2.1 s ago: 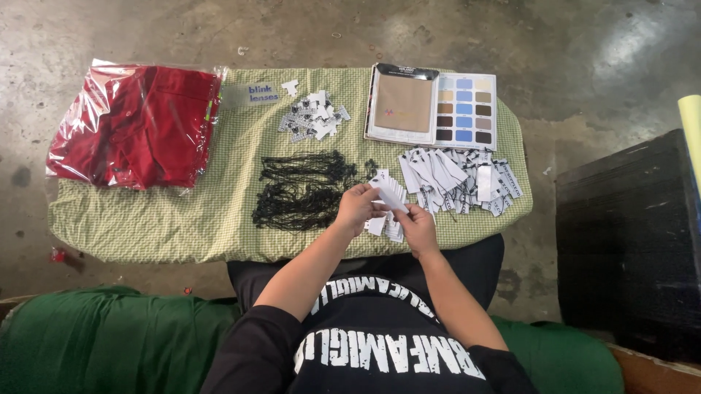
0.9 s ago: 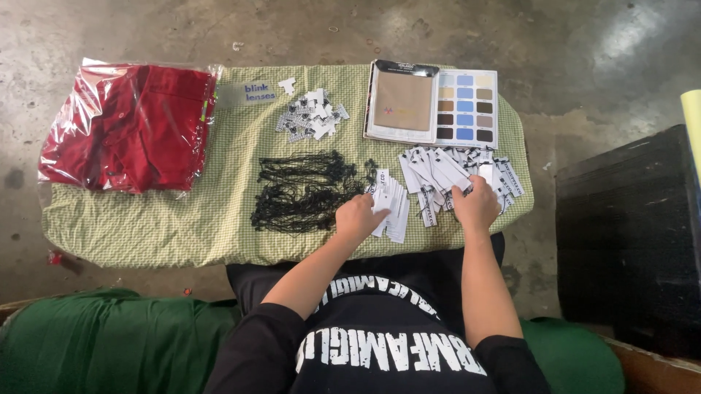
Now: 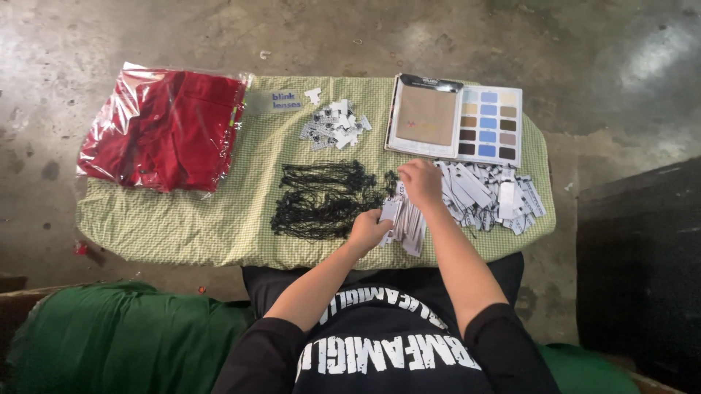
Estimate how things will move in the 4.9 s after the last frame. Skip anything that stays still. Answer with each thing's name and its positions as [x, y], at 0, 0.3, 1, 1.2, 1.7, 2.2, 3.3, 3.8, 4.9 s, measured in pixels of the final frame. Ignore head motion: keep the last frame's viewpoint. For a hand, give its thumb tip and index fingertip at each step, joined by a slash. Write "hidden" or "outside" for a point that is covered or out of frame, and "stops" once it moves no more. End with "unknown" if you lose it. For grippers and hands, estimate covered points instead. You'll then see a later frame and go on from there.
white paper hang tag: [389, 214] [369, 210] [370, 200] [360, 191] [365, 195] [390, 208] [398, 215] [401, 220] [393, 241]
black tag string: hidden hidden [387, 221] [398, 226] [415, 222] [402, 224] [409, 219] [410, 217] [408, 225]
left hand: [389, 223]/[388, 221] [378, 216]/[374, 211] [388, 203]/[379, 195] [378, 196]/[367, 188] [382, 199]/[374, 192] [408, 216]/[401, 206] [401, 222]/[407, 222] [402, 228]/[409, 226] [403, 227]/[405, 231]
right hand: [403, 173]/[399, 170] [387, 178]/[387, 176] [394, 232]/[398, 232] [413, 244]/[416, 244] [449, 235]/[449, 238] [396, 227]/[400, 221] [412, 215]/[409, 218] [412, 215]/[412, 215] [413, 226]/[412, 228]

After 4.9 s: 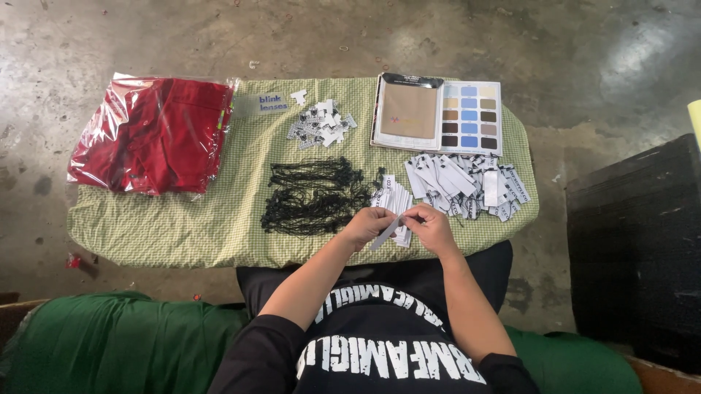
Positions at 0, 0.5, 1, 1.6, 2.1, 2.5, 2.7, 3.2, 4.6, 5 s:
white paper hang tag: [384, 233] [382, 231] [382, 231] [385, 227] [395, 220] [420, 201] [408, 217] [402, 218] [492, 179] hidden
black tag string: [399, 217] [398, 216] [397, 213] [393, 210] [385, 202] [404, 202] [401, 196] [401, 198] hidden hidden
left hand: [394, 219]/[396, 223] [394, 217]/[396, 222] [394, 215]/[393, 219] [382, 213]/[380, 212] [342, 187]/[342, 192] [370, 214]/[369, 215] [377, 204]/[376, 207] [393, 208]/[392, 209] [369, 207]/[367, 204] [370, 209]/[369, 194]
right hand: [403, 217]/[402, 219] [401, 217]/[401, 216] [399, 217]/[398, 217] [404, 215]/[406, 214] [417, 213]/[421, 215] [444, 187]/[445, 190] [424, 195]/[423, 198] [411, 197]/[409, 208] [478, 185]/[487, 195] [459, 171]/[469, 167]

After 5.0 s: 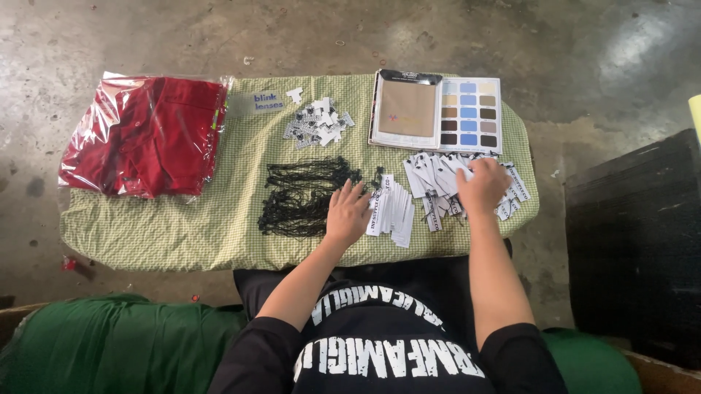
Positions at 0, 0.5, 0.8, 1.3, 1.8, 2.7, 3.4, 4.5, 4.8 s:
white paper hang tag: hidden hidden hidden hidden hidden [390, 218] hidden [402, 192] [401, 194]
black tag string: hidden hidden [381, 173] [416, 147] [386, 191] hidden hidden [413, 200] [417, 201]
left hand: [370, 209]/[369, 195] [373, 223]/[362, 194] [372, 224]/[361, 193] [371, 221]/[360, 192] [389, 213]/[373, 181] [383, 215]/[382, 220] [375, 236]/[372, 218] [389, 191]/[393, 183] [391, 198]/[393, 187]
right hand: [460, 172]/[469, 167] [387, 169]/[382, 162] [386, 165]/[385, 164] [437, 136]/[435, 136] [391, 192]/[389, 188] [390, 220]/[386, 216] [389, 219]/[391, 223] [404, 191]/[405, 193] [409, 191]/[408, 197]

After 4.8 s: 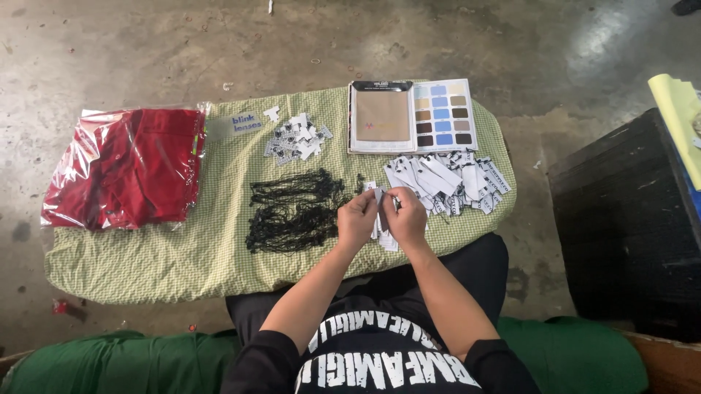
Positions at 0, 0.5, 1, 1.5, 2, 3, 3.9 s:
white paper hang tag: [379, 198] [382, 204] [379, 217] [374, 230] [374, 244] [390, 227] [401, 195]
black tag string: [394, 202] [393, 203] [388, 202] [382, 208] [363, 217] [378, 208] hidden
left hand: [370, 202]/[371, 192] [374, 205]/[377, 188] [376, 212]/[383, 198] [372, 215]/[379, 210] [334, 204]/[339, 201] [374, 217]/[377, 222] [374, 212]/[374, 213]
right hand: [386, 193]/[386, 199] [388, 197]/[386, 203] [385, 203]/[388, 207] [383, 213]/[383, 209] [378, 230]/[380, 230] [380, 200]/[380, 202] [417, 206]/[417, 198]

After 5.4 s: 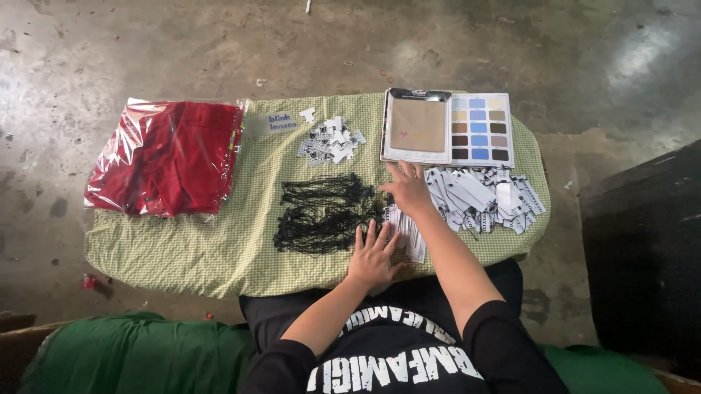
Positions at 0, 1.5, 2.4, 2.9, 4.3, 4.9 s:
white paper hang tag: hidden [393, 224] [420, 214] [423, 215] [357, 220] [364, 203]
left hand: [404, 267]/[398, 233] [395, 249]/[373, 214] [404, 246]/[394, 224] [420, 254]/[407, 228] [366, 218]/[361, 210] [376, 203]/[373, 197]
right hand: [390, 188]/[383, 190] [392, 218]/[400, 200] [424, 213]/[427, 212] [419, 212]/[425, 210] [390, 184]/[390, 190] [407, 176]/[402, 175]

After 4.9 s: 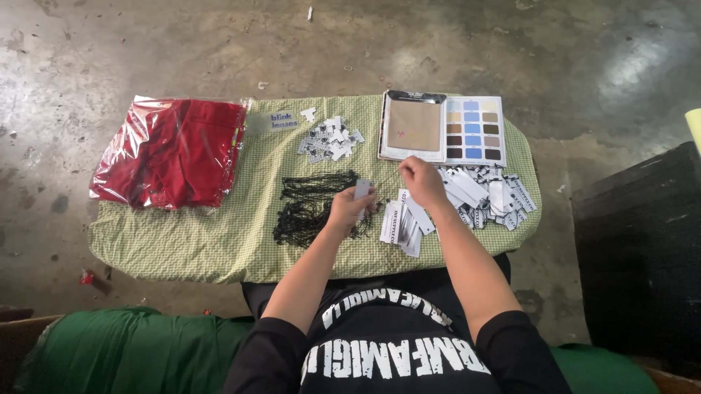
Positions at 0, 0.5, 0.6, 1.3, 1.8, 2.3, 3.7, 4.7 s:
white paper hang tag: [361, 197] [366, 196] [366, 194] [377, 207] stops
left hand: [373, 198]/[371, 192] [376, 199]/[377, 195] [376, 197]/[376, 193] [377, 200]/[384, 197] stops
right hand: [403, 172]/[399, 170] [376, 202]/[367, 179] [374, 203]/[368, 191] [394, 174]/[390, 176] [393, 178]/[390, 178] [392, 180]/[389, 181] [395, 182]/[391, 182] [402, 189]/[400, 190]

